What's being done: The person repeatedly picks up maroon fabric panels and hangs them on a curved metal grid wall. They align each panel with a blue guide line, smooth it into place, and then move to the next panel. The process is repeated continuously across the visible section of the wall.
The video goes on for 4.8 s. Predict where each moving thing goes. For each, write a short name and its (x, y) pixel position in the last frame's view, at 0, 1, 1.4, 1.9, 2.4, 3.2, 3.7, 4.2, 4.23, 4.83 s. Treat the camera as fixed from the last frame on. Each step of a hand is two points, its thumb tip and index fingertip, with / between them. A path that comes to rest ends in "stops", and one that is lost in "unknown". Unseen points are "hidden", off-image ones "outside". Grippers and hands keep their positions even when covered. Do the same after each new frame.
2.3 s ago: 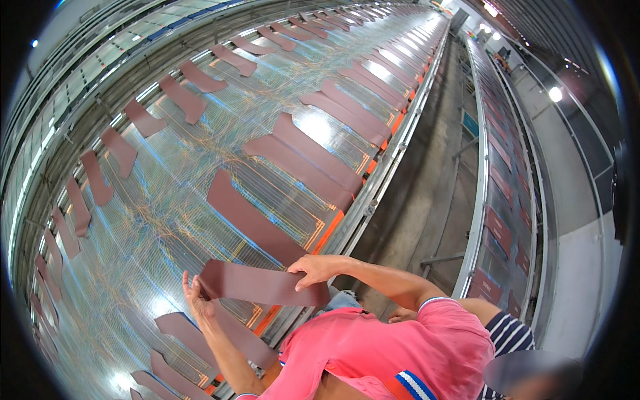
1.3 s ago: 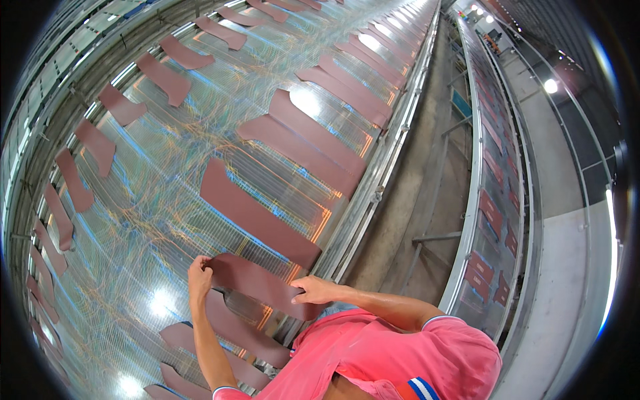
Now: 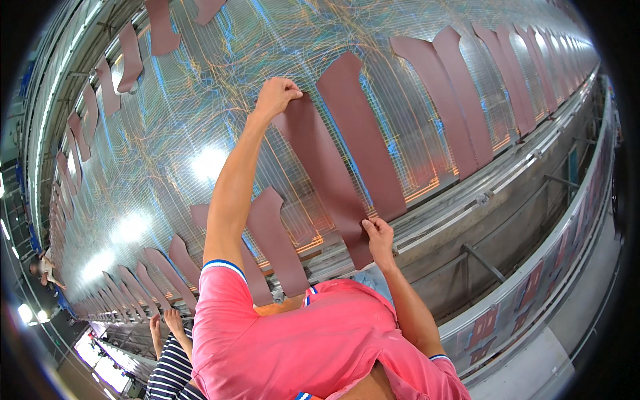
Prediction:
maroon fabric panel: (322, 172) (324, 164) (326, 165) (326, 164) (325, 163) (327, 163) (330, 163) (324, 152) (325, 153) (321, 147)
left hand: (301, 93)/(295, 94) (302, 87)/(297, 88) (304, 84)/(296, 85) (302, 83)/(295, 86) (302, 84)/(294, 85) (309, 89)/(295, 90) (357, 182)/(344, 143) (364, 213)/(357, 175) (364, 213)/(356, 176) (368, 204)/(352, 167)
right hand: (365, 220)/(365, 223) (371, 207)/(371, 218) (370, 207)/(371, 217) (369, 205)/(371, 218) (369, 204)/(371, 217) (371, 205)/(372, 218) (371, 212)/(377, 225) (356, 235)/(362, 233) (356, 235)/(362, 233) (358, 242)/(365, 236)

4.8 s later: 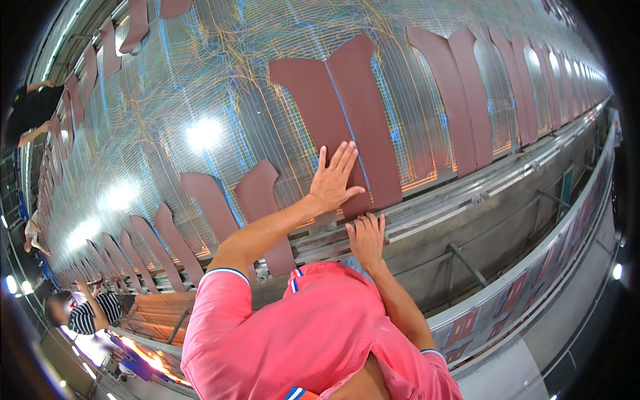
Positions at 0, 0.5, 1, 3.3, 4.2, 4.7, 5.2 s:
maroon fabric panel: (324, 125) (335, 144) (341, 126) (331, 149) stops
maroon fabric panel: (264, 215) (264, 215) (264, 215) (264, 215) (273, 230) (265, 235) (265, 235)
maroon fabric panel: (217, 213) (217, 213) (217, 213) (217, 213) (230, 214) (239, 225) (217, 218)
left hand: (364, 188)/(353, 149) (345, 97)/(316, 68) (386, 219)/(373, 190) outside (224, 250)/(214, 245) (226, 263)/(215, 254) (217, 259)/(199, 259)
right hand: (349, 227)/(357, 221) (361, 224)/(365, 224) (390, 201)/(389, 186) (298, 223)/(303, 218) (260, 172)/(254, 170) (227, 215)/(232, 218) (213, 172)/(207, 156)

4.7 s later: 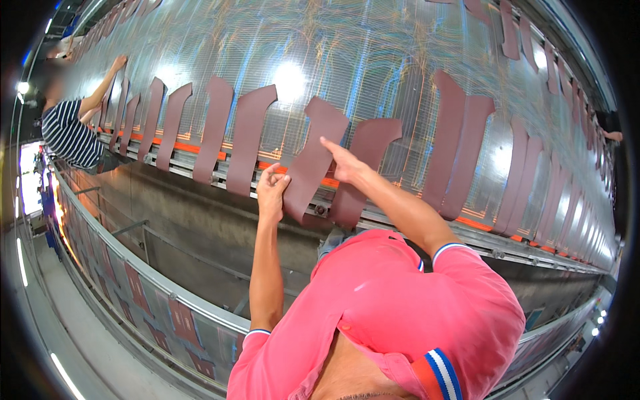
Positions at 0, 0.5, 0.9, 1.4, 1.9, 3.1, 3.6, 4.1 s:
maroon fabric panel: (362, 168) (362, 168) (360, 175) (357, 184) (361, 182) (371, 127) (367, 114) (366, 115)
maroon fabric panel: (314, 158) (295, 139) stops
left hand: (289, 176)/(280, 163) (270, 172)/(253, 158) (342, 200)/(331, 195) (352, 196)/(347, 193) (355, 192)/(352, 190) (348, 171)/(348, 171) (340, 169)/(341, 170) (339, 173)/(340, 178)
right hand: (321, 139)/(316, 146) (338, 99)/(342, 85) (373, 127)/(368, 122) (394, 146)/(391, 144) (406, 141)/(405, 139) (387, 69)/(388, 71) (375, 58)/(379, 61) (372, 60)/(381, 62)

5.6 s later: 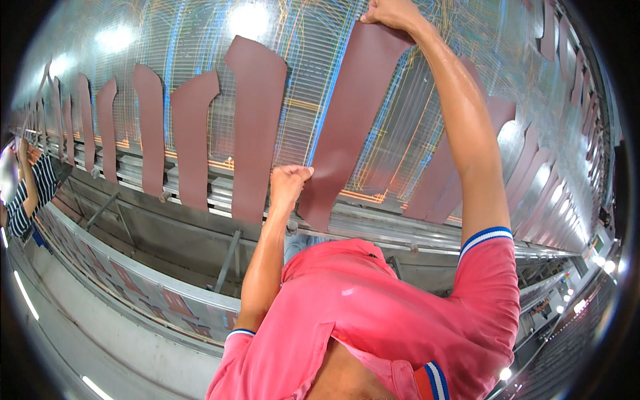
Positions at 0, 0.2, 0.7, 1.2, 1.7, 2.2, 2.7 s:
left hand: (310, 167)/(310, 172) (310, 168)/(309, 174) (311, 166)/(309, 172) (309, 168)/(306, 174) (306, 165)/(304, 171) (308, 164)/(305, 171) (302, 185)/(292, 187)
right hand: (364, 20)/(376, 16) (359, 16)/(369, 12) (366, 15)/(377, 16) (359, 16)/(373, 18) (363, 25)/(372, 17) (351, 41)/(373, 11) (309, 216)/(308, 188)

